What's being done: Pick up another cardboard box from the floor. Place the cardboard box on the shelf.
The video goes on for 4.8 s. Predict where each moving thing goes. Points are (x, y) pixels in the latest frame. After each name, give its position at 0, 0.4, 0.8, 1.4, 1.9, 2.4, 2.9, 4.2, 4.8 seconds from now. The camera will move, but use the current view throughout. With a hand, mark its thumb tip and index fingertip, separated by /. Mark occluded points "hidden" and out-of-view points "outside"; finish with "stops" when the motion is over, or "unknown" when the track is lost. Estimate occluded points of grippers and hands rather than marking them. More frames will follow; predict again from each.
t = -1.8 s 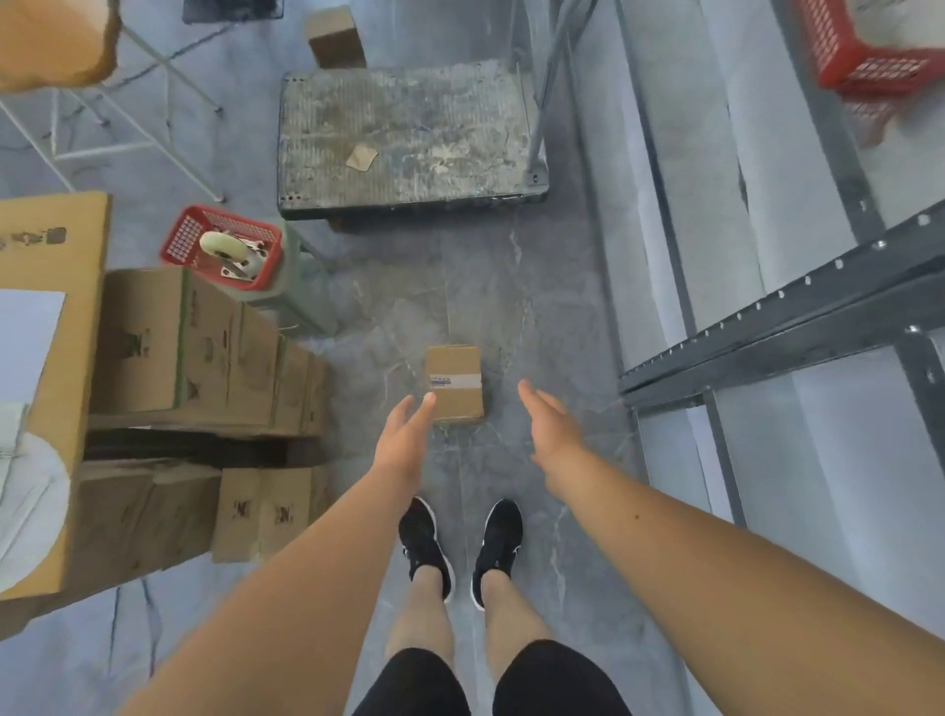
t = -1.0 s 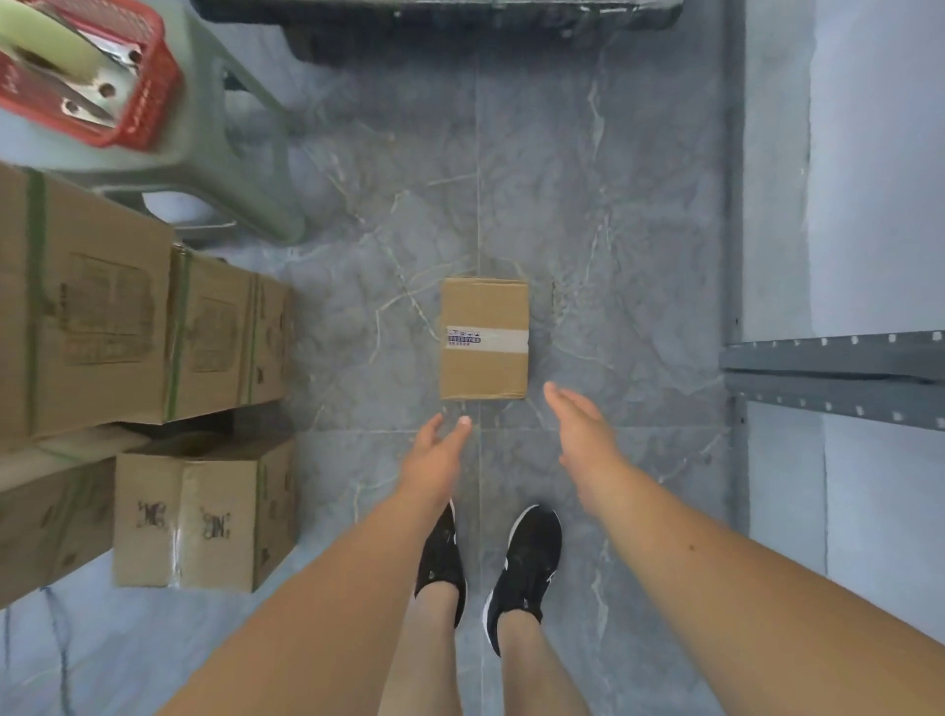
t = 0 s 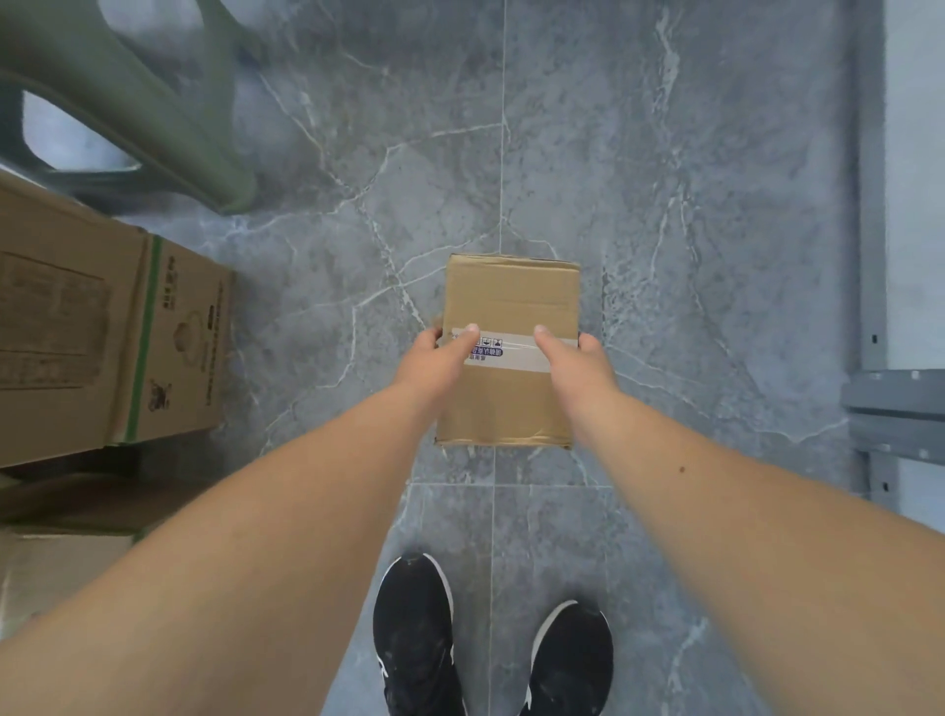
small taped cardboard box with shipping label and 济南 note: (509, 351) (524, 373) (553, 336) hidden hidden hidden hidden hidden hidden
left hand: (475, 325)/(454, 329) (497, 337)/(483, 340) (518, 290)/(499, 292) unknown
right hand: (536, 327)/(546, 338) (554, 352)/(563, 368) (592, 304)/(599, 330) unknown

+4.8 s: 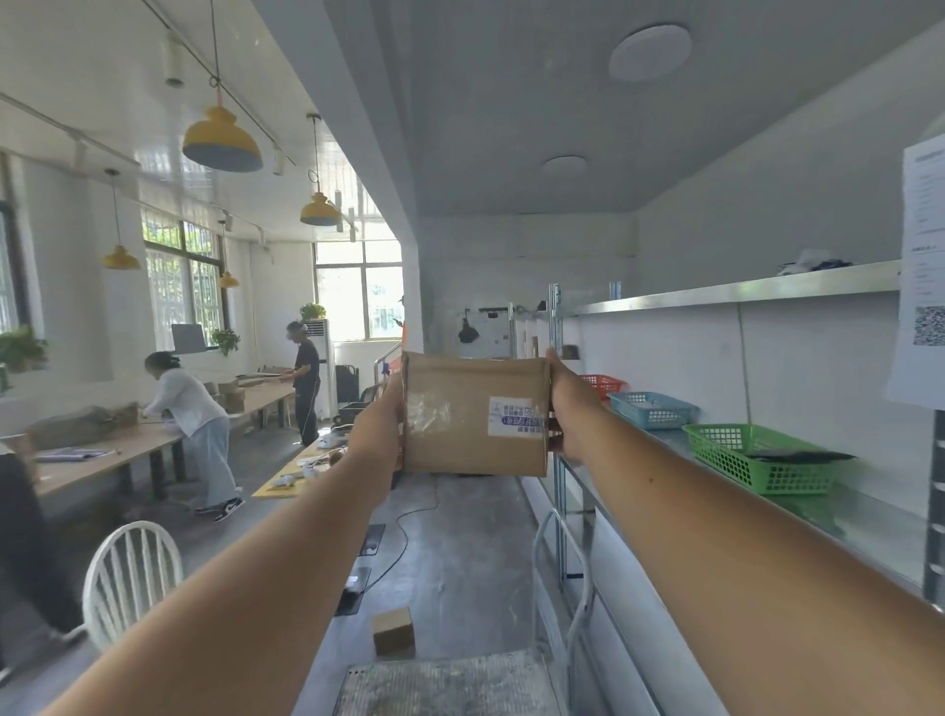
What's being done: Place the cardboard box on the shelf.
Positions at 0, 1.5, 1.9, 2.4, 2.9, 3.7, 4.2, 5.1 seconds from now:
small taped cardboard box with shipping label and 济南 note: (475, 415) (470, 426) (466, 415) (463, 413) (468, 401) (456, 387) (466, 394) (462, 424)
left hand: (399, 365)/(427, 399) (423, 397)/(423, 404) (411, 371)/(425, 397) (365, 357)/(422, 392) (371, 377)/(418, 397) (368, 440)/(408, 417) (382, 435)/(405, 433) (353, 426)/(400, 437)
right hand: (543, 349)/(526, 386) (511, 408)/(504, 399) (492, 399)/(503, 371) (493, 406)/(519, 377) (505, 411)/(548, 381) (490, 426)/(509, 408) (513, 435)/(525, 406) (524, 423)/(529, 402)

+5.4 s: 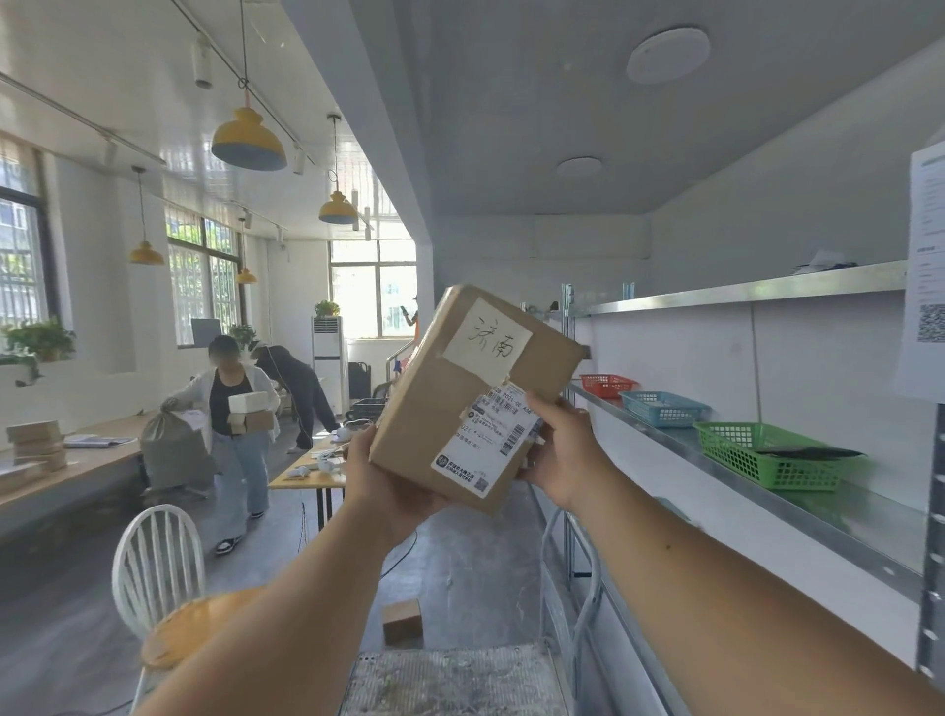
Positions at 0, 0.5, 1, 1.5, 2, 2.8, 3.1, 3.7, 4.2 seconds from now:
small taped cardboard box with shipping label and 济南 note: (475, 399) (499, 385) (498, 403) (522, 410) (625, 451) (899, 578) outside outside hidden
left hand: (389, 428)/(434, 416) (425, 454)/(401, 419) (416, 410)/(460, 421) (451, 395)/(476, 408) (556, 423)/(599, 448) (756, 498)/(810, 520) (840, 553)/outside outside unknown
right hand: (521, 397)/(519, 393) (552, 377)/(522, 389) (569, 386)/(532, 401) (588, 392)/(552, 406) (708, 436)/(683, 451) outside outside unknown

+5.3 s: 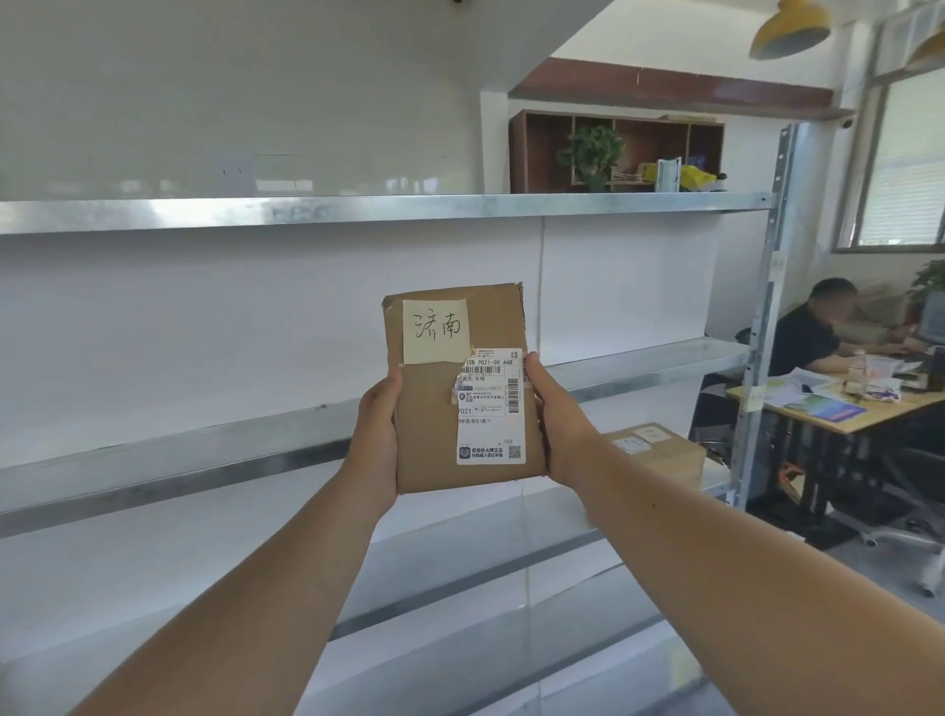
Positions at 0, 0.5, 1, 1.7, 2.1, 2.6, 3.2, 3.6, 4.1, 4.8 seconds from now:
small taped cardboard box with shipping label and 济南 note: (465, 388) (552, 350) (618, 326) (705, 308) (717, 304) (751, 301) (754, 307) (725, 314) (715, 334) (706, 334)
left hand: (397, 367)/(424, 374) (503, 328)/(520, 336) (580, 303)/(587, 315) (680, 292)/(669, 303) (701, 285)/(676, 298) (730, 288)/(712, 299) (736, 294)/(717, 305) (709, 293)/(703, 313) (686, 296)/(701, 322) (680, 307)/(661, 322)
right hand: (524, 351)/(489, 382) (606, 324)/(572, 352) (666, 308)/(634, 330) (748, 285)/(713, 307) (756, 286)/(721, 303) (786, 283)/(759, 300) (786, 287)/(762, 305) (755, 296)/(731, 314) (748, 308)/(720, 333) (717, 336)/(709, 356)

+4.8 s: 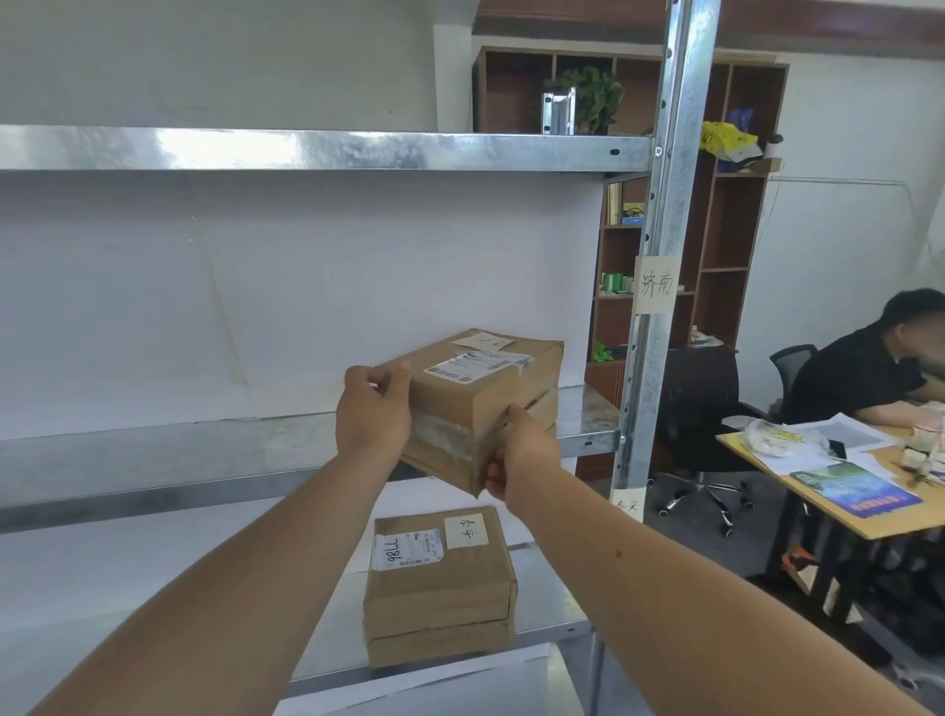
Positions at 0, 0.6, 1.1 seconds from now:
small taped cardboard box with shipping label and 济南 note: (475, 406) (445, 389) (440, 386)
left hand: (402, 356)/(383, 376) (390, 393)/(372, 347) (396, 404)/(392, 386)
right hand: (507, 409)/(491, 441) (493, 372)/(529, 370) (483, 394)/(535, 355)

